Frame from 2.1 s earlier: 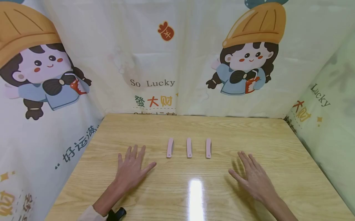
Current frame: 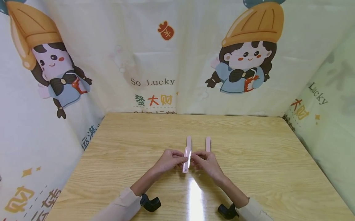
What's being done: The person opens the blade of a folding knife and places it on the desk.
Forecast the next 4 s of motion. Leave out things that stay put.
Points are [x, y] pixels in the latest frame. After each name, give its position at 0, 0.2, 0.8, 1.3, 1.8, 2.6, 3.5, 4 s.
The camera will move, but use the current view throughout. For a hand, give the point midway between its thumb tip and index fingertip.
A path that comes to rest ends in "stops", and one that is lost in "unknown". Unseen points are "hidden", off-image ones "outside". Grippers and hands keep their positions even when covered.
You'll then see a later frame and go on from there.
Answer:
pink folding knife: [186, 160] [187, 163] [186, 162] [189, 168] [195, 173] [191, 170] [191, 167] [187, 153]
left hand: [187, 160] [189, 163] [187, 163] [185, 160] [188, 168] [181, 175] [182, 176] [178, 164]
right hand: [191, 157] [190, 161] [194, 164] [195, 165] [197, 166] [204, 164] [206, 164] [206, 161]

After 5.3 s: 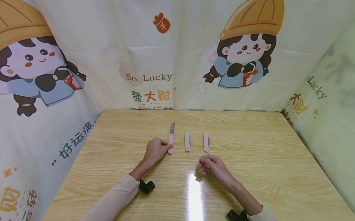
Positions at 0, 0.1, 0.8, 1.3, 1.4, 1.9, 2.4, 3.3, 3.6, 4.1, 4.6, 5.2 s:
pink folding knife: [187, 142] [187, 142] [187, 142] [187, 142] [187, 142] [188, 142] [188, 143] [195, 163] [195, 166] [195, 167] [195, 168] [197, 173]
left hand: [170, 148] [170, 148] [170, 141] [184, 141] [186, 142] [189, 142] [190, 143] [198, 163] [199, 166] [198, 167] [197, 168] [197, 172]

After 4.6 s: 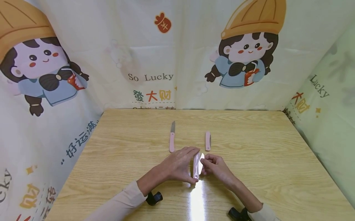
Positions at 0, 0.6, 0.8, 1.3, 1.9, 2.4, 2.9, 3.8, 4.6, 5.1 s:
pink folding knife: [196, 166] [198, 171] [201, 174] [198, 171] [194, 165] [194, 163] [194, 156] [190, 138] stops
left hand: [199, 166] [199, 171] [198, 169] [193, 169] [188, 167] [188, 168] [187, 162] [190, 146] [187, 145] [187, 145]
right hand: [200, 164] [204, 162] [204, 163] [206, 159] [211, 156] [211, 156] [213, 150] [215, 153] stops

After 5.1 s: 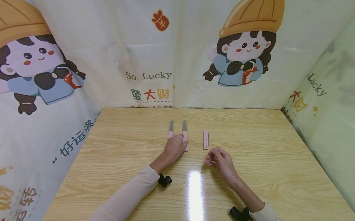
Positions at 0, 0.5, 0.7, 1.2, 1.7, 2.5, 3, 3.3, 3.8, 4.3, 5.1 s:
pink folding knife: [206, 140] [206, 140] [206, 140] [206, 140] [206, 140] [198, 145] [195, 149] [196, 150] stops
left hand: [185, 144] [184, 136] [185, 137] [192, 145] [193, 149] [193, 145] [195, 147] [196, 148] [197, 151] [196, 152] [191, 144]
right hand: [211, 153] [213, 149] [213, 145] [209, 139] [205, 140] [198, 145] [196, 142] [199, 145] [199, 151] [200, 151] [204, 149]

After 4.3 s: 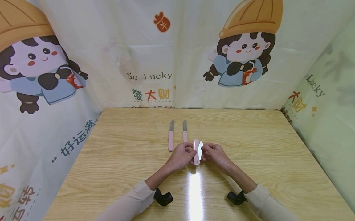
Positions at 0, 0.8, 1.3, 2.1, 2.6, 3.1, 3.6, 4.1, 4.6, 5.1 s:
pink folding knife: [197, 152] [197, 152] [203, 163] [203, 162] [200, 158] [197, 158] [196, 154] [198, 149] [202, 140] [200, 138]
left hand: [196, 151] [192, 144] [197, 161] [196, 161] [193, 161] [189, 164] [192, 162] [198, 163] [197, 164] [196, 166]
right hand: [201, 150] [204, 148] [203, 151] [204, 150] [210, 146] [211, 148] [208, 145] [200, 149] [203, 136] [201, 134]

